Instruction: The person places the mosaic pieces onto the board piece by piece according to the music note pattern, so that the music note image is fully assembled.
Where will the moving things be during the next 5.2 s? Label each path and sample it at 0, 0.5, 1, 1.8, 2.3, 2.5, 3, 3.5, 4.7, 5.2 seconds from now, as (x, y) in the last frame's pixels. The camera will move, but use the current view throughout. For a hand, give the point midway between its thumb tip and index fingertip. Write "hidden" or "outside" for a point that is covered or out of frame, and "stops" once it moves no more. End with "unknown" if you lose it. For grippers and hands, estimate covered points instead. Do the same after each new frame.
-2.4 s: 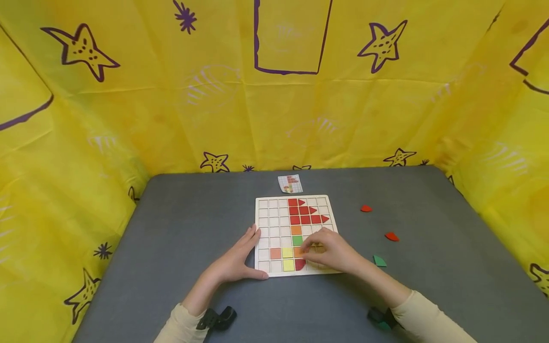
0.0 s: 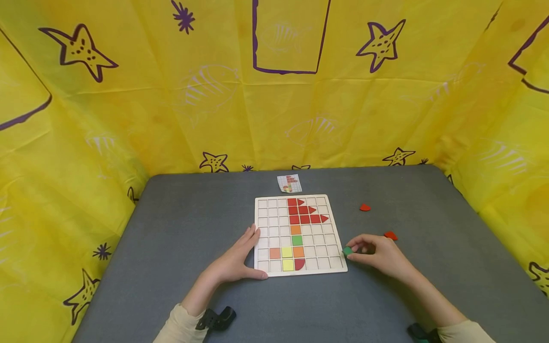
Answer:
green quarter-circle mosaic piece: (347, 252) (311, 248) (281, 262) (276, 263) stops
right hand: (346, 255) (311, 252) (280, 267) (273, 267) (274, 269) (274, 270) (275, 270) (294, 249) (362, 209) (360, 208)

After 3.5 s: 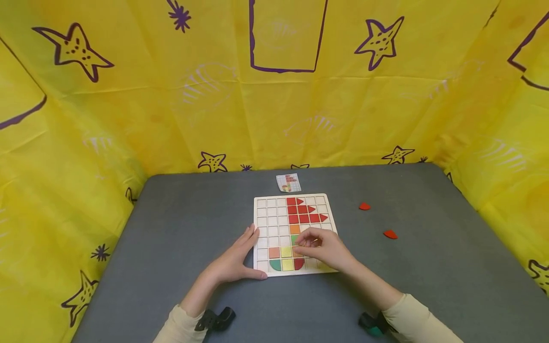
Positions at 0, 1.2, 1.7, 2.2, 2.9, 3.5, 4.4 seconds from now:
red quarter-circle mosaic piece: (365, 207) (364, 206) (360, 207) (357, 206) (334, 204) (288, 233) (284, 242)
right hand: (293, 249) (361, 209) (359, 208) (356, 209) (330, 207) (284, 238) (289, 233)

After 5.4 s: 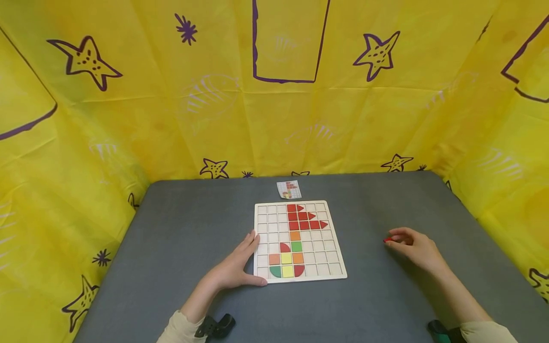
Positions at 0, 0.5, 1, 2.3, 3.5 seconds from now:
red quarter-circle mosaic piece: (389, 240) (382, 243) (379, 241) (363, 238) (277, 246)
right hand: (386, 240) (384, 243) (379, 245) (364, 242) (275, 249)

